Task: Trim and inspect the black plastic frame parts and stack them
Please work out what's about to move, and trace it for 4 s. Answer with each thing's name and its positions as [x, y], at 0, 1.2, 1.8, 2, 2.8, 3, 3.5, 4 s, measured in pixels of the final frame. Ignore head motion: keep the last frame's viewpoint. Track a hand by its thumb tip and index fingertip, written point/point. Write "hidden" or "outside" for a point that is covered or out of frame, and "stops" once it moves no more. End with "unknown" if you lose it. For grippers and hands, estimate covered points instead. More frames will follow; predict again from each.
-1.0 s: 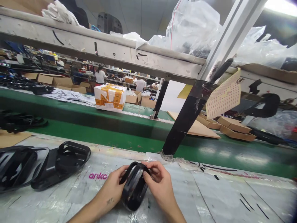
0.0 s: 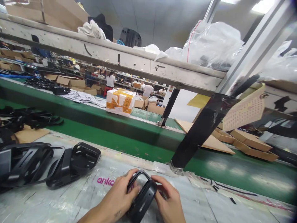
black plastic frame part: [141, 197] [151, 188] [150, 187] [150, 185] [141, 198] [144, 202] [148, 204] [149, 213]
left hand: [139, 184]/[141, 173] [141, 183]/[139, 185] [139, 179]/[138, 177] [141, 179]/[138, 177] [137, 184]/[140, 170] [142, 186]/[146, 185] [140, 186]/[145, 181] [137, 192]/[141, 182]
right hand: [154, 186]/[150, 180] [164, 186]/[163, 171] [162, 185]/[159, 174] [160, 182]/[159, 173] [155, 191]/[154, 180] [153, 194]/[151, 179] [152, 194]/[151, 181] [152, 192]/[150, 187]

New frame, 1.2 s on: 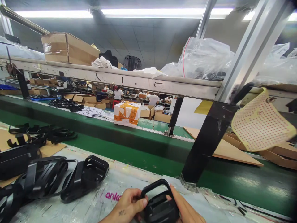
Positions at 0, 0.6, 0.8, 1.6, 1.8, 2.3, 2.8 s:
black plastic frame part: [160, 203] [159, 203] [159, 200] [149, 214] [153, 220] [157, 222] outside
left hand: [149, 197]/[148, 201] [146, 193]/[146, 191] [148, 193]/[146, 190] [145, 198]/[148, 183] [150, 200]/[154, 200] [148, 201]/[153, 196] [145, 207]/[148, 196]
right hand: [174, 202]/[171, 184] [172, 201]/[169, 188] [170, 198]/[169, 187] [165, 208]/[161, 193] [162, 211]/[158, 193] [161, 211]/[160, 195] [160, 208]/[158, 202]

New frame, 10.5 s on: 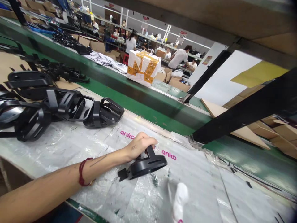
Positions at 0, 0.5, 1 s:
black plastic frame part: [147, 164] [148, 158] [178, 181]
left hand: [158, 141]/[151, 151] [151, 134]/[142, 142] [166, 141]/[172, 146]

